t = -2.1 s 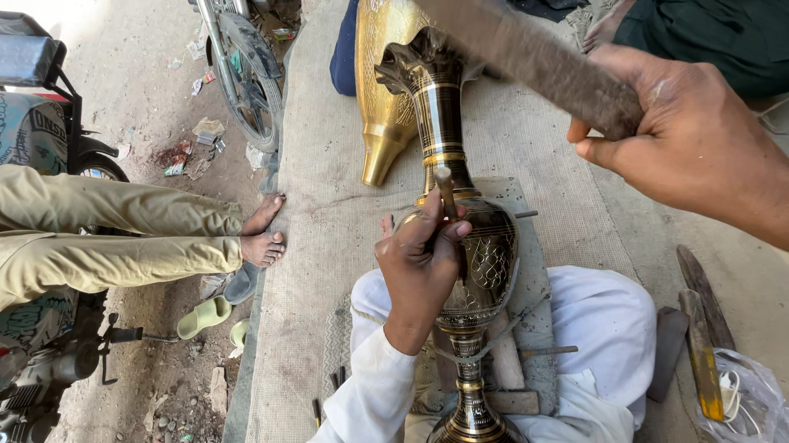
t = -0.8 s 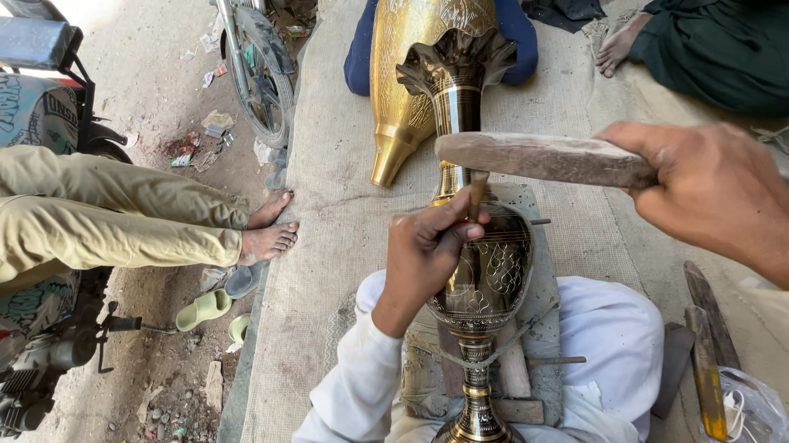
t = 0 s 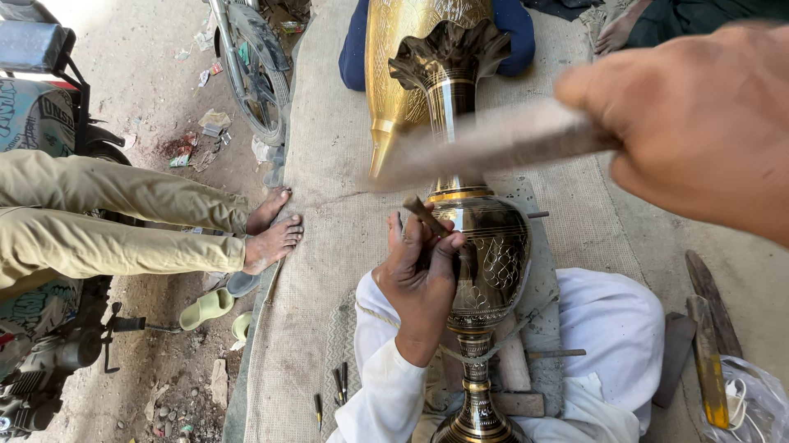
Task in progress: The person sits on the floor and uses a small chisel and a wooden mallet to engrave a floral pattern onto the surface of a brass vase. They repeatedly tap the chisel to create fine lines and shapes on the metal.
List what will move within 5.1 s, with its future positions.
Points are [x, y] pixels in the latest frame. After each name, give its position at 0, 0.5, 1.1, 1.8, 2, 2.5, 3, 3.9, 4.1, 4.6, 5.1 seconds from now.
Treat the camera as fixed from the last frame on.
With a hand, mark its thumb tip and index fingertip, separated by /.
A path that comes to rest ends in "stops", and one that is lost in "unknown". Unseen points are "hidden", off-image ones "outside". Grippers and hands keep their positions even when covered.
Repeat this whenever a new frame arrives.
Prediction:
small chisel: [425, 217] [481, 184] [500, 205] [485, 201] [481, 208] [441, 222] [468, 206] [524, 231] [534, 250] [465, 191] [510, 198]
wooden stick mallet: [508, 144] [561, 112] [574, 171] [578, 192] [565, 174] [503, 113] [552, 154] [641, 220] [719, 273] [556, 321] [547, 277]
left hand: [456, 230]/[439, 207] [481, 217]/[480, 175] [477, 225]/[500, 194] [481, 227]/[489, 203] [474, 225]/[486, 198] [459, 236]/[451, 213] [475, 233]/[473, 201] [494, 253]/[522, 226] [494, 259]/[532, 241] [464, 211]/[474, 171] [495, 231]/[512, 195]
right hand: [633, 140]/[588, 118] [609, 174]/[589, 134] [632, 199]/[611, 175] [616, 229]/[603, 193] [626, 202]/[607, 175] [632, 146]/[578, 125] [661, 169]/[627, 142] [643, 256]/[661, 231] [625, 281]/[652, 268] [594, 336]/[606, 310] [553, 321]/[574, 293]

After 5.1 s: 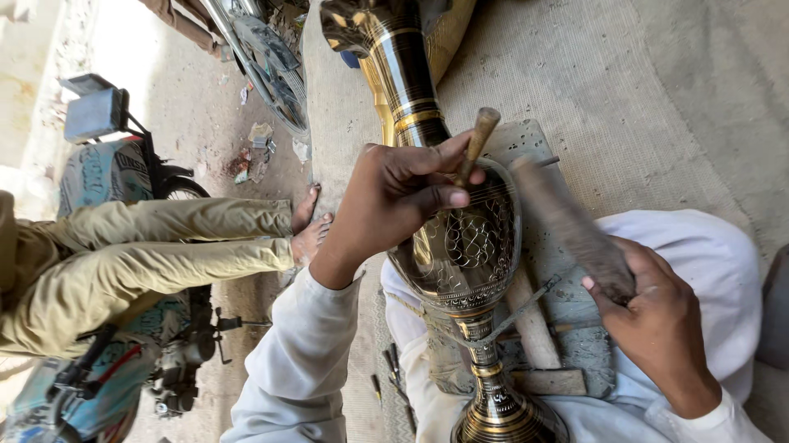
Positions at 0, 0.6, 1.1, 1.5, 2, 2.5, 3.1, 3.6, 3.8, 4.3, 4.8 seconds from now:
small chisel: [473, 150] [477, 157] [424, 156] [478, 154] [485, 170] [513, 209] [492, 176] [459, 175] [433, 177] [445, 178] [478, 178]
wooden stick mallet: [573, 229] [700, 69] [519, 81] [565, 118] [586, 137] [729, 253] [715, 115] [581, 144] [532, 114] [542, 96] [590, 125]
left hand: [463, 194]/[475, 146] [459, 195]/[481, 146] [435, 191]/[421, 145] [464, 195]/[473, 140] [466, 193]/[491, 155] [475, 227]/[518, 200] [465, 206]/[494, 158] [447, 193]/[467, 166] [439, 200]/[430, 158] [447, 198]/[443, 165] [448, 208]/[471, 164]
right hand: [587, 280]/[611, 243] [631, 170]/[629, 124] [652, 87]/[585, 62] [657, 140]/[621, 124] [623, 176]/[627, 125] [640, 240]/[660, 239] [616, 210]/[641, 182] [644, 184]/[634, 140] [636, 123]/[590, 88] [667, 110]/[602, 84] [632, 159]/[612, 103]

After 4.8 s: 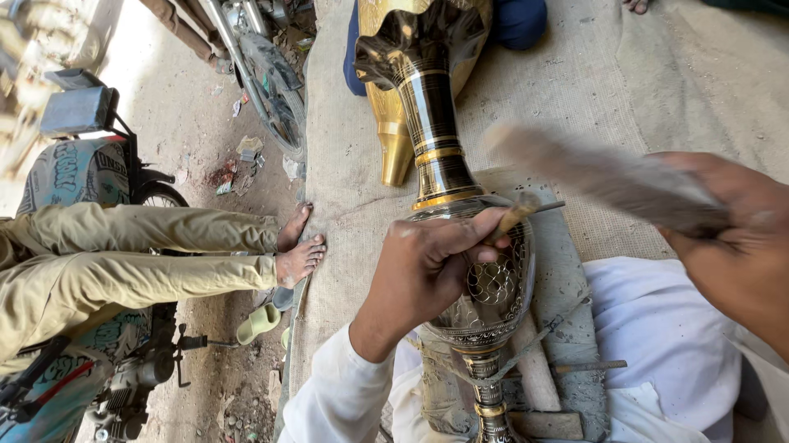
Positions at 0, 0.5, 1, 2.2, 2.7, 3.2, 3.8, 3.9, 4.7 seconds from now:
small chisel: [508, 221] [538, 266] [524, 255] [459, 226] [485, 228] [534, 275] [509, 265] [483, 240] [403, 267]
wooden stick mallet: [610, 182] [741, 305] [639, 273] [542, 147] [561, 185] [737, 298] [657, 289] [676, 213] [447, 189]
left hand: [474, 247]/[504, 207] [484, 270]/[535, 255] [485, 262]/[527, 244] [470, 248]/[465, 215] [470, 244]/[489, 218] [486, 278]/[525, 267] [465, 272]/[509, 255] [457, 261]/[486, 227] [440, 272]/[413, 245]
right hand: [647, 216]/[634, 165] [649, 297]/[671, 290] [656, 301]/[667, 281] [658, 177]/[608, 149] [627, 221]/[611, 176] [652, 300]/[672, 295] [679, 302]/[690, 295] [675, 261]/[677, 254] [636, 197]/[556, 157]

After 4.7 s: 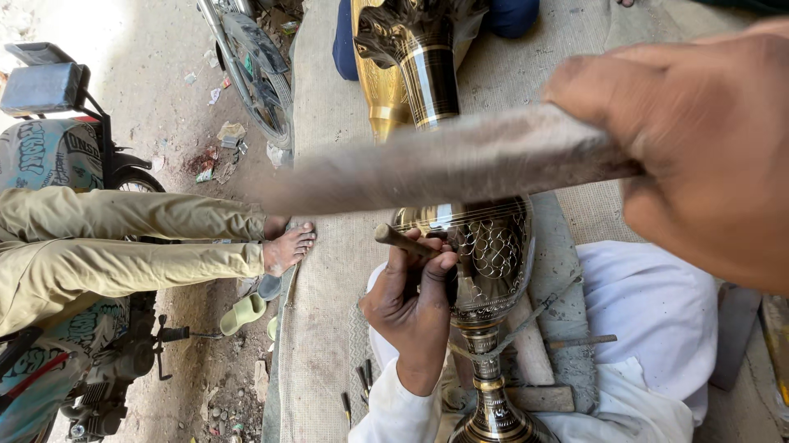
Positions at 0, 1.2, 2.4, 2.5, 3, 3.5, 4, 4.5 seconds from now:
small chisel: [407, 244] [519, 238] [454, 219] [473, 228] [488, 246] [423, 248] [452, 238] [463, 228]
wooden stick mallet: [456, 162] [691, 196] [579, 253] [571, 254] [574, 226] [522, 152] [527, 155] [528, 168]
left hand: [443, 249]/[417, 221] [468, 257]/[515, 223] [466, 253]/[455, 203] [475, 257]/[475, 211] [465, 257]/[493, 224] [452, 261]/[429, 230] [468, 255]/[455, 225] [463, 250]/[461, 219]
right hand: [641, 169]/[565, 130] [661, 249]/[669, 224] [583, 307]/[607, 273] [587, 299]/[608, 262] [625, 246]/[653, 224] [615, 187]/[634, 163] [618, 183]/[628, 167] [634, 185]/[634, 179]

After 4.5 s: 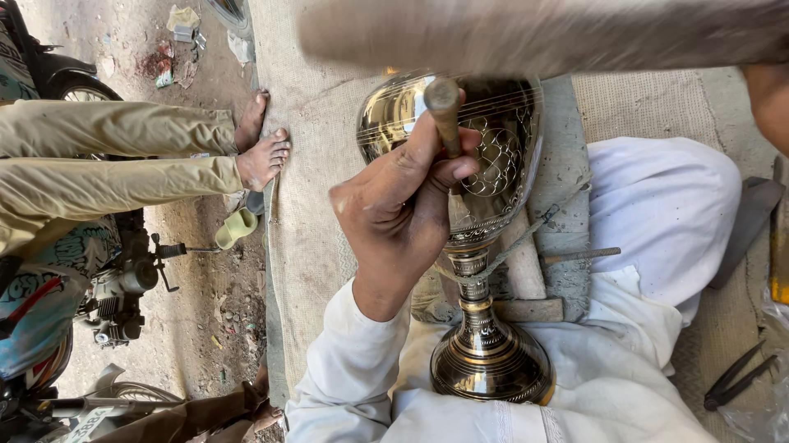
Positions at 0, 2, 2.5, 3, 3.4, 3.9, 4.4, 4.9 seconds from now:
small chisel: [448, 121] [406, 172] [427, 155] [459, 154] [547, 173] [535, 173] [473, 162] [483, 165]
wooden stick mallet: [542, 33] hidden hidden hidden [662, 179] [651, 185] [606, 90] [490, 164]
left hand: [448, 152]/[443, 106] [443, 182]/[427, 158] [455, 170]/[423, 130] [457, 171]/[464, 129] [464, 188]/[538, 146] [473, 182]/[514, 185] [461, 181]/[481, 137] [444, 191]/[420, 163]

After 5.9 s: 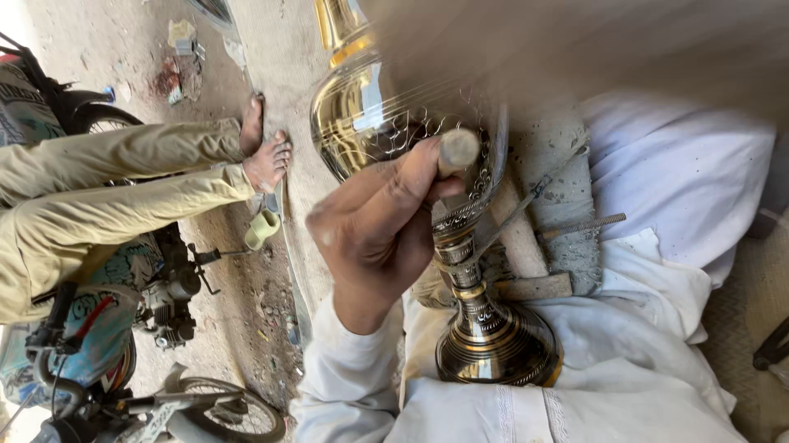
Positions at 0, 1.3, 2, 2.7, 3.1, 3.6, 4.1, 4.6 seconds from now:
small chisel: [454, 158] [411, 142] [392, 156] [373, 171] [373, 191] [465, 146] [515, 184] [402, 176]
wooden stick mallet: [592, 52] [564, 149] [501, 63] [517, 37] [432, 122] [743, 52] [591, 197] [552, 168]
left hand: [425, 181]/[433, 136] [421, 162]/[416, 110] [406, 165]/[387, 126] [405, 168]/[376, 151] [411, 171]/[395, 158] [432, 168]/[464, 130] [438, 194]/[502, 170] [417, 179]/[408, 141]
right hand: [691, 104]/[700, 65] [613, 190]/[636, 152] [712, 60]/outside [681, 40]/outside [665, 75]/outside [671, 138]/[683, 88] [614, 206]/[644, 192] [610, 203]/[623, 166]

